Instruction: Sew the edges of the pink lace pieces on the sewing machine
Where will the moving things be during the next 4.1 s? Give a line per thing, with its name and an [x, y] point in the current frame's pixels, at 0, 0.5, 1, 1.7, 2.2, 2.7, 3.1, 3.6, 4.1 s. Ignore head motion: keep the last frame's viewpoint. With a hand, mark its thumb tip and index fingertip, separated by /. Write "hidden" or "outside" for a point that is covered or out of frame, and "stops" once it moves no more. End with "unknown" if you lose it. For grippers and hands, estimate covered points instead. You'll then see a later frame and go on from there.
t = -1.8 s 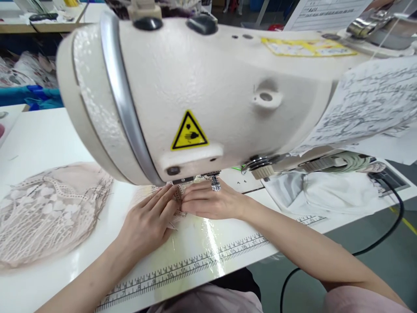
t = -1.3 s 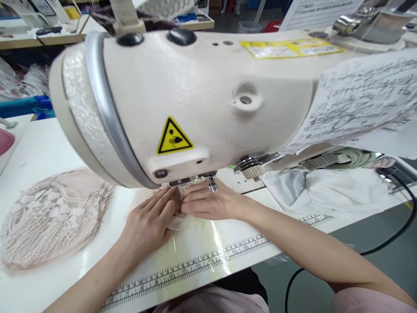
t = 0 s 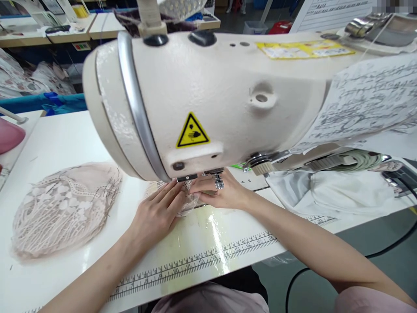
left hand: [179, 205]/[186, 192] [167, 204]/[176, 198] [168, 199]/[175, 195] [179, 202]/[182, 184] [179, 200]/[184, 184] [176, 203]/[187, 192] [172, 200]/[179, 190] [175, 202]/[179, 185] [168, 199]/[178, 186]
right hand: [196, 189]/[189, 193] [188, 196]/[182, 202] [187, 195]/[182, 198] [193, 187]/[186, 188] [193, 181]/[191, 186] [196, 180]/[188, 184] [192, 185]/[185, 187] [189, 188]/[187, 193] [187, 191]/[181, 196]

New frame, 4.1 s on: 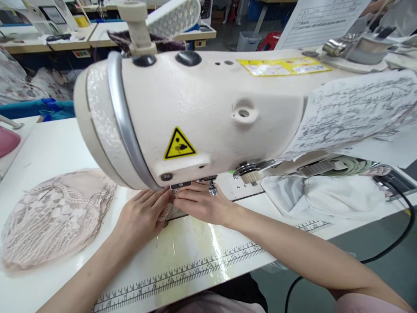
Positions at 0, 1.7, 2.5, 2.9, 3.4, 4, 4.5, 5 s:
pink lace piece: [166, 205] [171, 200] [165, 200] [167, 200] [169, 200] [170, 199] [172, 198] [173, 198]
left hand: [163, 205]/[173, 192] [172, 209]/[180, 192] [168, 204]/[174, 192] [169, 204]/[172, 192] [168, 203]/[170, 191] [171, 204]/[172, 190] stops
right hand: [183, 197]/[177, 202] [194, 188]/[182, 186] [182, 195]/[177, 199] [180, 197]/[177, 201] [183, 195]/[179, 201] [195, 191]/[183, 191] [196, 188]/[184, 190] [195, 187]/[189, 191]

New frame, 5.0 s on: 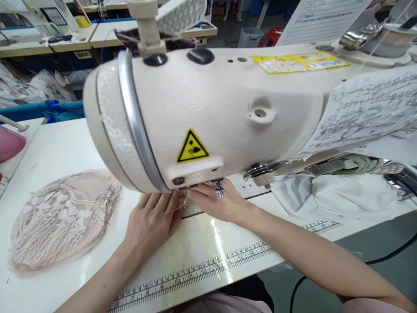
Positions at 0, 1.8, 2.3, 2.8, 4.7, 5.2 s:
pink lace piece: [179, 199] [183, 200] [179, 200] [180, 199] hidden [123, 168]
pink lace piece: [66, 220] [66, 220] [66, 220] [66, 220] [66, 220] [56, 224]

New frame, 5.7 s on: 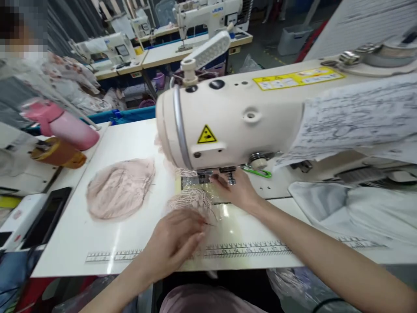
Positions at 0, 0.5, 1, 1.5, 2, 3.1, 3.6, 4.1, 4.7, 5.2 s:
pink lace piece: [190, 210] [193, 205] [196, 202] [195, 202] [194, 201] [188, 188] [195, 190] [193, 193] stops
left hand: [200, 228]/[208, 226] [202, 200]/[206, 184] [201, 193]/[205, 179] [198, 190]/[204, 177] [198, 190]/[206, 175] [175, 203]/[176, 196] [185, 188]/[197, 192] [191, 193]/[205, 181] [190, 191]/[201, 179] [194, 192]/[204, 179]
right hand: [214, 175]/[214, 180] [220, 187]/[215, 194] [217, 180]/[209, 183] [215, 178]/[209, 181] unknown

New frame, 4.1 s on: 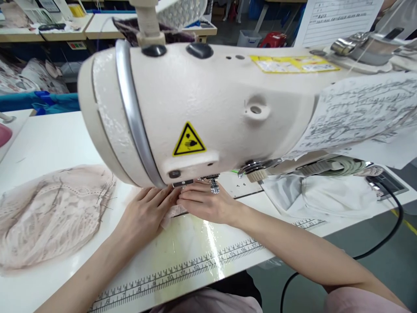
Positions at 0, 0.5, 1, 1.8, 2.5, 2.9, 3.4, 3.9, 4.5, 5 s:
left hand: [165, 206]/[180, 189] [163, 203]/[176, 187] [168, 203]/[179, 186] [171, 201]/[181, 184] [163, 203]/[179, 189] [165, 203]/[176, 186] [168, 202]/[172, 187] [172, 202]/[174, 186] [173, 203]/[173, 186] [171, 204]/[178, 193]
right hand: [187, 196]/[181, 203] [181, 202]/[178, 203] unknown

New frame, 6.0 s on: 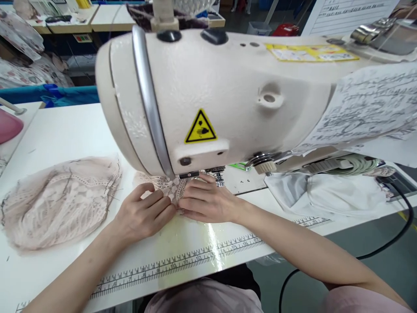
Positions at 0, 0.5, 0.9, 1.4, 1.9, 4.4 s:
pink lace piece: [167, 190] [173, 197] [173, 200] [170, 201] [171, 199] [170, 191]
left hand: [171, 201]/[167, 210] [177, 208]/[185, 182] [176, 207]/[185, 182] [169, 203]/[182, 182] [173, 203]/[182, 179] [172, 189]/[175, 186]
right hand: [181, 207]/[184, 205] [189, 202]/[184, 208] [185, 205]/[182, 207] [180, 209]/[181, 211] [183, 204]/[182, 205] [194, 184]/[186, 187]

